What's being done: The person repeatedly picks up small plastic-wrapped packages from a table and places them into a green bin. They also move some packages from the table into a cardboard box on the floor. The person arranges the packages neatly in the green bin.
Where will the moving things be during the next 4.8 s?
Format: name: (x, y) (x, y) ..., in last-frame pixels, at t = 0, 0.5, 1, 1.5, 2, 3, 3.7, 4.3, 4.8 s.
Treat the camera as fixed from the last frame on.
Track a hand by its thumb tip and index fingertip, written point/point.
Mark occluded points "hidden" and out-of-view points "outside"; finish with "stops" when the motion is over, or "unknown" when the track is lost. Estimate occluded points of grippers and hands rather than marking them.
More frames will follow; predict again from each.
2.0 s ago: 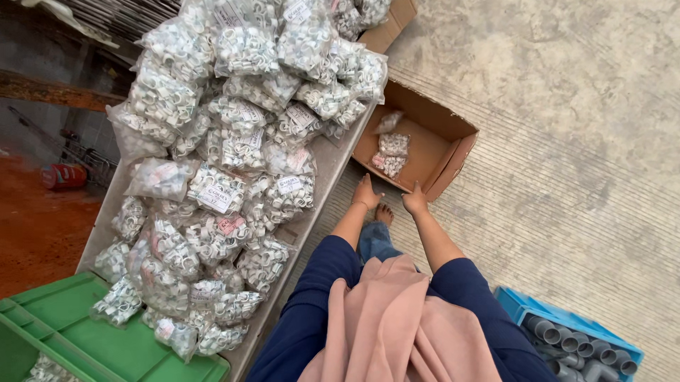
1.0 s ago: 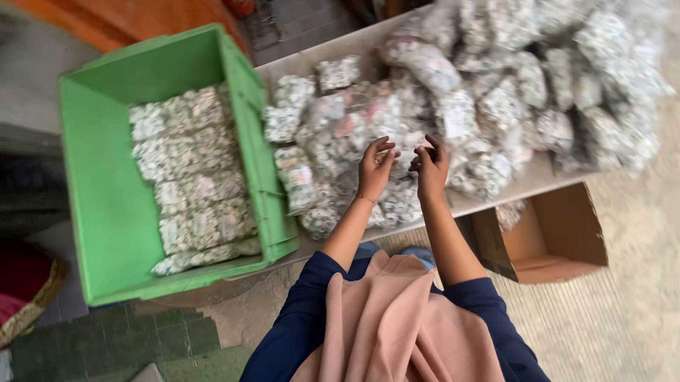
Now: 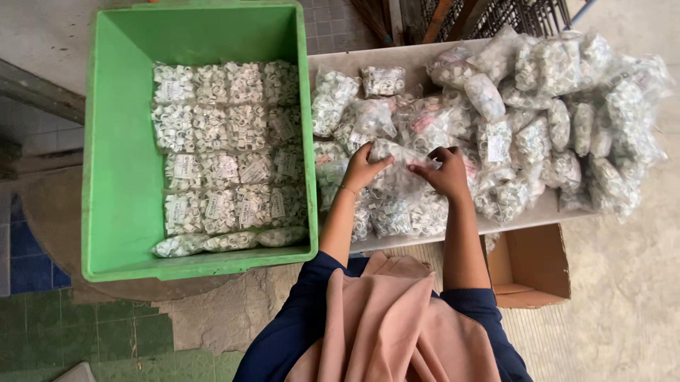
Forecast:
clear bag of white clips, pink label: (402, 170) (450, 186) (546, 208) (587, 280) (628, 265) (495, 244) stops
clear bag of white clips, pink label: (433, 122) (433, 122) (433, 122) (433, 122) (433, 122) (433, 122) (424, 131) (423, 142) (454, 161)
left hand: (404, 154)/(391, 147) (457, 164)/(428, 133) (548, 196)/(531, 188) (625, 282)/(591, 262) (635, 273)/(618, 244) (499, 156)/(495, 142) (419, 135)/(392, 128) (421, 147)/(409, 135) (468, 166)/(459, 150)
right hand: (407, 171)/(429, 159) (438, 194)/(449, 176) (558, 204)/(557, 204) (596, 270)/(589, 280) (631, 279)/(637, 298) (527, 158)/(534, 146) (416, 146)/(440, 128) (431, 142)/(442, 127) (463, 171)/(477, 152)

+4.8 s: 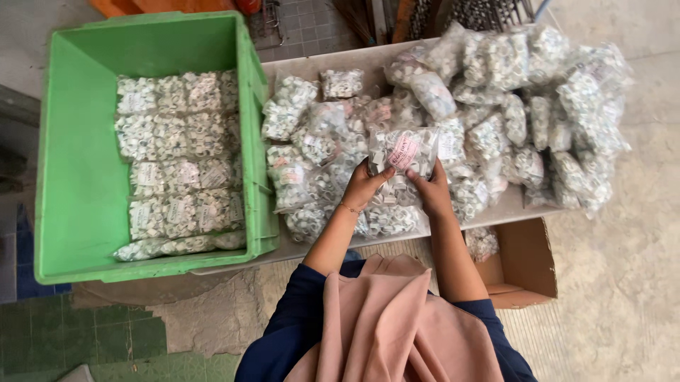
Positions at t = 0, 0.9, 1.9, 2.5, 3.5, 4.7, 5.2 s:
clear bag of white clips, pink label: (403, 161) (548, 284) (499, 265) stops
clear bag of white clips, pink label: (413, 169) (413, 169) (413, 169) (412, 160) (396, 157) (512, 211) (555, 288)
left hand: (402, 165)/(395, 150) (589, 302)/(571, 268) (595, 262)/(583, 230) (419, 158)/(403, 135) (391, 158)/(385, 152) (534, 220)/(508, 209) (586, 299)/(555, 285)
right hand: (400, 170)/(417, 151) (567, 284)/(589, 291) (582, 250)/(608, 257) (428, 161)/(441, 150) (394, 150)/(411, 150) (541, 210)/(548, 202) (566, 278)/(577, 286)

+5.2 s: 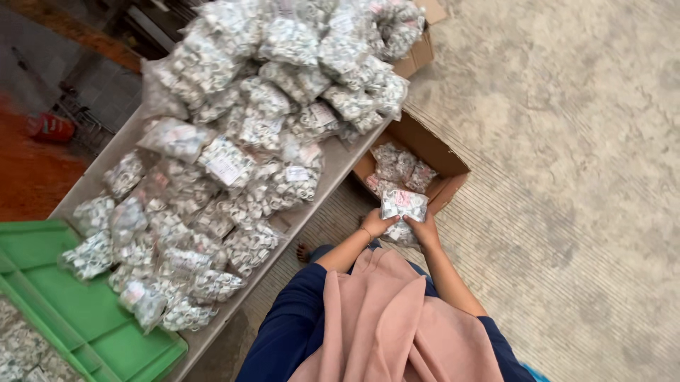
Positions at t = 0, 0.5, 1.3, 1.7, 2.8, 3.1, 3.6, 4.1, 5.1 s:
clear bag of white clips, pink label: (403, 214) (403, 134) (366, 161) hidden hidden hidden hidden hidden hidden
clear bag of white clips, white label: (212, 220) (212, 220) (212, 220) (212, 220) (170, 228) (176, 224) (185, 222) (178, 231) outside
left hand: (414, 216)/(397, 214) (403, 156)/(381, 139) (361, 172)/(339, 150) (225, 204)/(201, 191) (124, 266)/(132, 265) (118, 264)/(133, 271) (146, 268)/(151, 266) (150, 275)/(141, 260) outside
right hand: (392, 209)/(416, 199) (413, 154)/(443, 157) (361, 162)/(375, 152) (225, 190)/(222, 182) (130, 273)/(135, 248) (147, 263)/(150, 232) (159, 252)/(166, 241) (151, 263)/(153, 254) outside

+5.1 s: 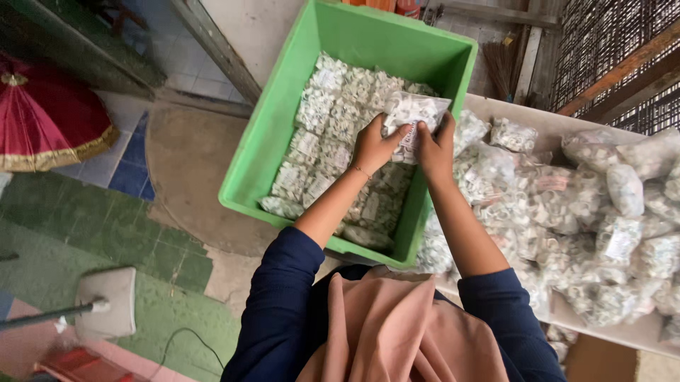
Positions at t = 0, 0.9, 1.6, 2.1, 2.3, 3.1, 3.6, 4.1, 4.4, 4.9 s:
clear bag of white clips, white label: (413, 120) (401, 131) (400, 134) stops
clear bag of white clips, white label: (618, 239) (618, 239) (618, 239) (618, 239) (618, 239) (617, 235) (597, 230) (596, 248) (605, 252) (612, 249)
left hand: (419, 125)/(399, 118) (384, 136)/(402, 105) (382, 123)/(399, 107) (388, 134)/(414, 107) (418, 122)/(434, 91) (616, 259)/(622, 224) (669, 256)/(629, 240) outside/(620, 242) outside/(666, 262) outside/(674, 258)
right hand: (424, 120)/(449, 106) (398, 135)/(407, 107) (376, 121)/(406, 111) (382, 117)/(400, 110) (405, 100)/(411, 84) (650, 240)/(665, 234) (653, 244)/(662, 243) (651, 253)/(667, 251) (675, 255)/(673, 267) outside

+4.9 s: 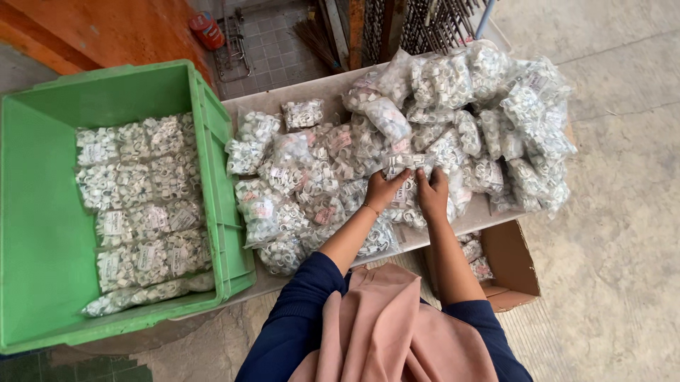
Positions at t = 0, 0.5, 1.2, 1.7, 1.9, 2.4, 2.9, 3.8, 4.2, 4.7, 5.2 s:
clear bag of white clips, white label: (408, 170) (373, 161) (209, 152) (102, 213) (100, 216) (118, 232) (121, 229) (112, 226) (105, 230) stops
left hand: (420, 164)/(412, 167) (380, 164)/(364, 169) (172, 161)/(163, 162) (29, 203)/(37, 214) (56, 223)/(21, 217) (78, 239)/(63, 220) (99, 248)/(80, 214) (88, 235)/(77, 210) (136, 186)/(107, 145) (319, 169)/(321, 134) (405, 124)/(384, 126)
right hand: (418, 163)/(420, 167) (361, 173)/(371, 159) (184, 168)/(192, 156) (32, 210)/(75, 200) (55, 211)/(78, 210) (55, 226)/(92, 217) (75, 246)/(68, 219) (83, 248)/(70, 217) (123, 189)/(96, 155) (313, 170)/(307, 133) (399, 147)/(411, 120)

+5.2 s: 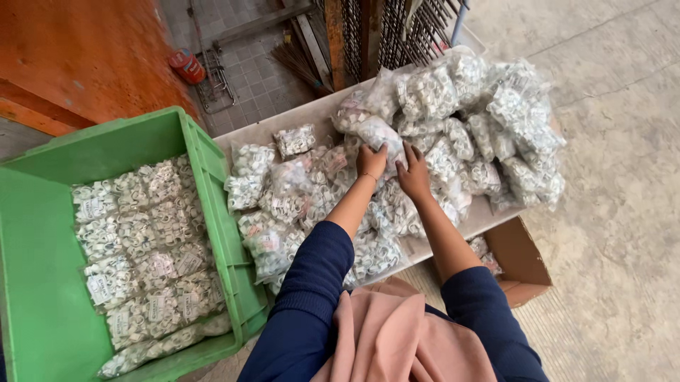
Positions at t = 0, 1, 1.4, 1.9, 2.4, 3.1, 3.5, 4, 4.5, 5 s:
cloudy bag of white clips: (379, 139) (371, 156) (355, 166) (289, 183) (131, 231) (79, 284) (90, 288) (100, 280) (104, 283) (92, 292)
left hand: (395, 136)/(375, 140) (388, 157)/(378, 149) (359, 165)/(351, 154) (294, 184)/(289, 170) (126, 229)/(133, 237) (94, 285)/(90, 273) (124, 299)/(101, 266) (141, 294)/(115, 259) (143, 294)/(118, 261) (148, 229)/(136, 203)
right hand: (392, 159)/(399, 132) (370, 160)/(377, 151) (354, 164)/(365, 151) (299, 172)/(301, 167) (152, 210)/(150, 204) (71, 291)/(106, 262) (95, 299)/(93, 267) (108, 297)/(102, 269) (123, 298)/(116, 270) (154, 234)/(119, 208)

